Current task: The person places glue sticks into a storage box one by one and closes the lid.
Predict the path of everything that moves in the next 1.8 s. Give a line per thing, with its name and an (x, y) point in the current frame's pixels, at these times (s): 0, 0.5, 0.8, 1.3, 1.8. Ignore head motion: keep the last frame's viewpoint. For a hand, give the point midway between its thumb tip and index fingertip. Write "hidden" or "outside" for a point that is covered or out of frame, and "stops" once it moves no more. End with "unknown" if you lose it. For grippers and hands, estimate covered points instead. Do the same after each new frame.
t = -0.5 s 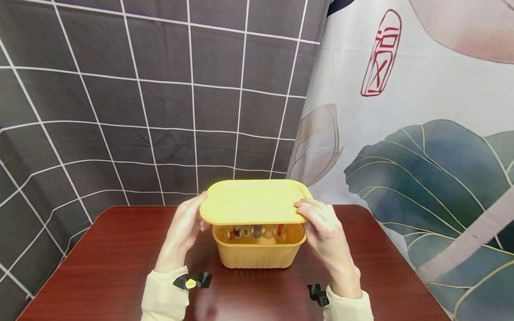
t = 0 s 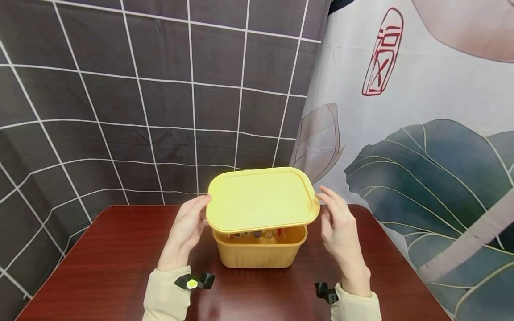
yellow plastic box lid: (263, 200) (269, 208) (267, 208) (262, 212) (260, 217)
right hand: (325, 203) (324, 203) (319, 204) (310, 207) (307, 212)

